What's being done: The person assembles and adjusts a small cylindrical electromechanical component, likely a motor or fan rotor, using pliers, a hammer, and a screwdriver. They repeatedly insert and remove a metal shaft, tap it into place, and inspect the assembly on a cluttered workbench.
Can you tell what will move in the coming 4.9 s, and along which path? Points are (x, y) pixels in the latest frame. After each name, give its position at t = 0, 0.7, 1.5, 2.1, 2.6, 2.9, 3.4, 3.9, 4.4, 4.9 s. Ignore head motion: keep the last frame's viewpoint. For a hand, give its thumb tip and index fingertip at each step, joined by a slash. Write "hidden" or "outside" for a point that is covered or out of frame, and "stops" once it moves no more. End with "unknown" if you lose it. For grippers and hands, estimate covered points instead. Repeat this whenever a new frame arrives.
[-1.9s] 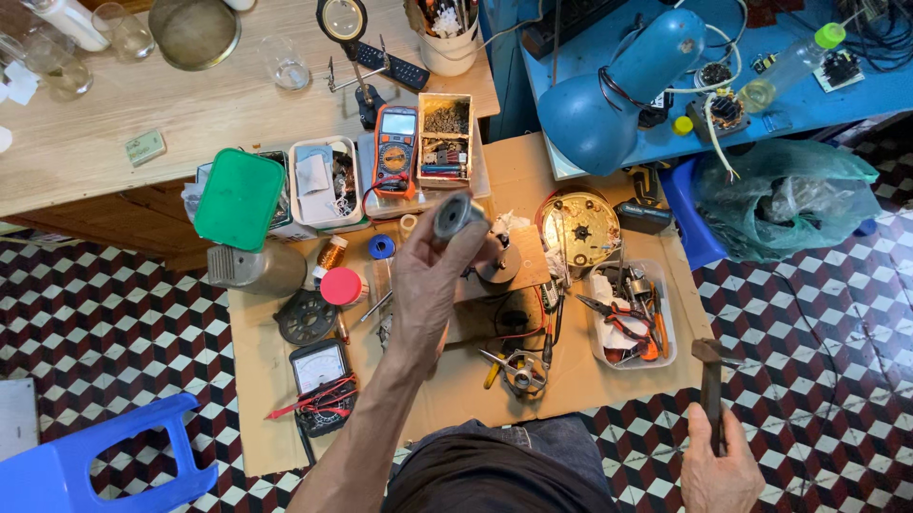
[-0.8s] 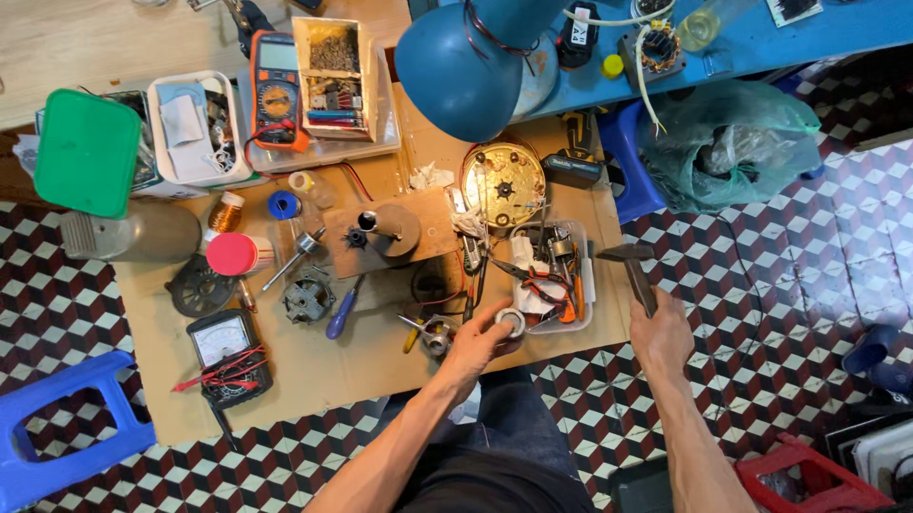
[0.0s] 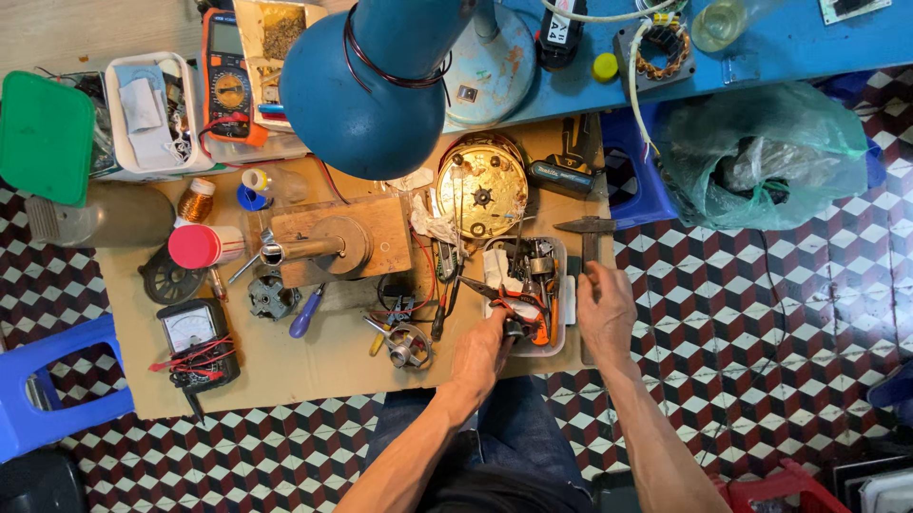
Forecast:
silver cylindrical rotor core: (511, 319) (508, 329) (467, 255) (445, 210) (424, 193) (421, 194) (421, 194) (421, 193) (426, 199) (455, 228)
metal rotor with shaft: (541, 265) (541, 265) (540, 249) (477, 204) (441, 188) (440, 187) (436, 185) (439, 186) (446, 192) (535, 232)
left hand: (507, 339)/(509, 316) (505, 344)/(501, 309) (459, 278)/(457, 246) (429, 216)/(424, 185) (404, 201)/(406, 169) (398, 199)/(404, 167) (392, 198)/(400, 168) (396, 197)/(402, 167) (408, 203)/(410, 169) (433, 232)/(442, 205)
right hand: (579, 277)/(587, 260) (549, 278)/(547, 255) (556, 256)/(557, 232) (488, 214)/(492, 182) (451, 198)/(451, 152) (448, 196)/(451, 149) (441, 195)/(446, 149) (441, 197)/(448, 150) (444, 207)/(453, 160) (538, 232)/(545, 210)

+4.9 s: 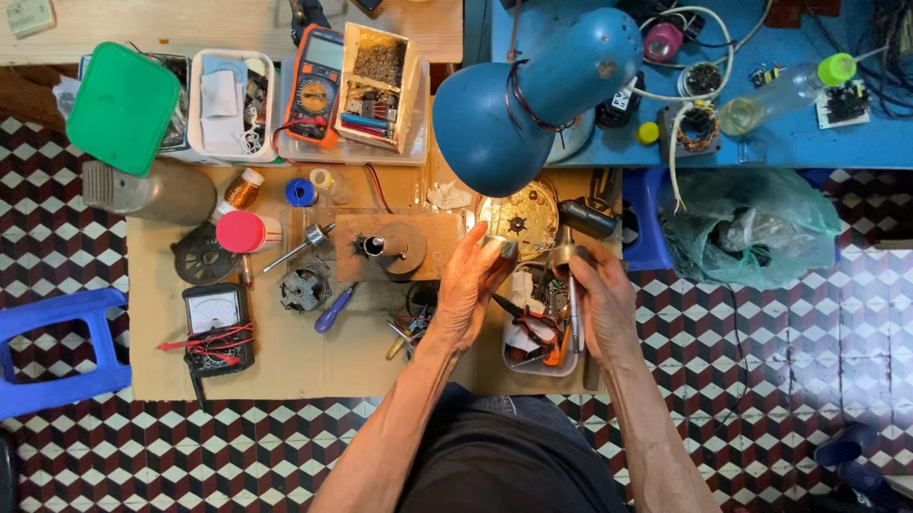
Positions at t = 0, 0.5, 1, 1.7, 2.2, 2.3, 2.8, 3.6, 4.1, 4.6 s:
silver cylindrical rotor core: (499, 248) (500, 279) (513, 293) (528, 298) (538, 302) stops
metal rotor with shaft: (569, 261) (564, 286) (558, 300) (560, 294) stops
blue plastic stool: (649, 221) (649, 221) (649, 221) (649, 221) (649, 221) (649, 221) (649, 221) (741, 231) (783, 258) (728, 229)
green plastic bag of parts: (752, 228) (752, 228) (752, 228) (752, 228) (752, 228) (752, 228) (752, 228) (787, 290) (893, 310) (900, 303)
left hand: (488, 248)/(491, 226) (479, 276)/(506, 256) (519, 297)/(522, 288) (562, 320)/(560, 290) (745, 402)/(720, 396) (710, 378)/(690, 376) (683, 251)/(656, 244) (732, 280)/(712, 268) (828, 282)/(795, 271) (710, 262)/(708, 260)
right hand: (575, 262)/(578, 244) (558, 297)/(580, 270) (557, 310)/(584, 291) (636, 452)/(655, 439) (782, 455)/(785, 440) (780, 433)/(774, 420) (747, 319)/(720, 315) (794, 286)/(770, 278) (884, 298)/(861, 290) (731, 321)/(728, 321)

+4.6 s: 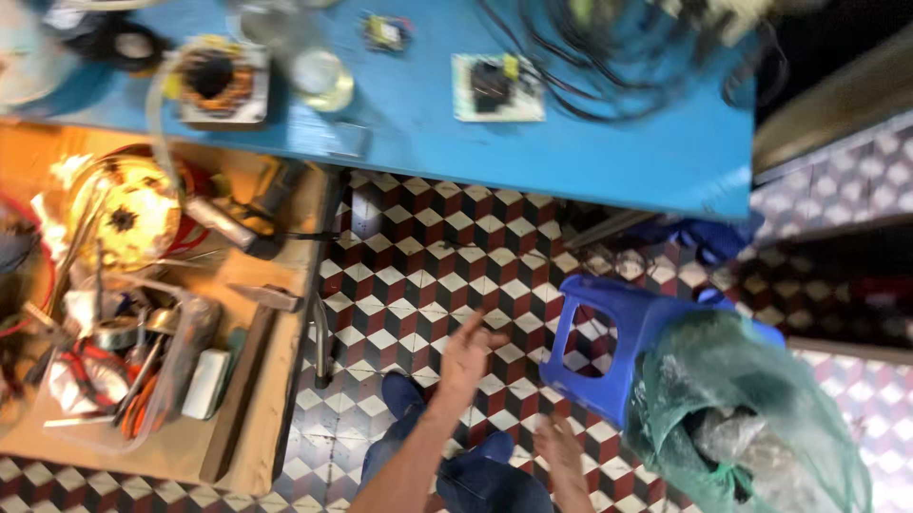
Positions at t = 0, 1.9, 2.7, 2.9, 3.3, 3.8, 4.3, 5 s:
brownish cylindrical rotor core: hidden hidden (528, 198) (528, 198) (528, 198) (529, 197) (532, 196) (521, 216)
left hand: (487, 324)/(497, 322) (471, 257)/(452, 232) (461, 276)/(448, 251) (447, 279)/(433, 260) (447, 299)/(445, 295) (476, 308)/(476, 300) (479, 317)/(475, 307) (489, 315)/(480, 304)

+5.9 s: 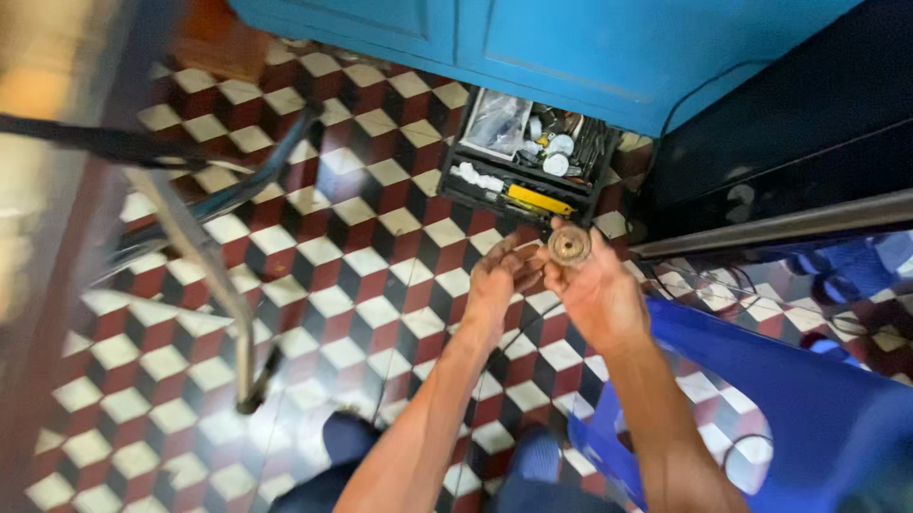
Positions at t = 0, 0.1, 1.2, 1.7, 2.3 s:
brownish cylindrical rotor core: (569, 245) (568, 265) hidden hidden hidden
left hand: (522, 236)/(531, 217) (513, 255)/(523, 229) unknown
right hand: (594, 223)/(554, 219) (596, 243)/(547, 237) unknown

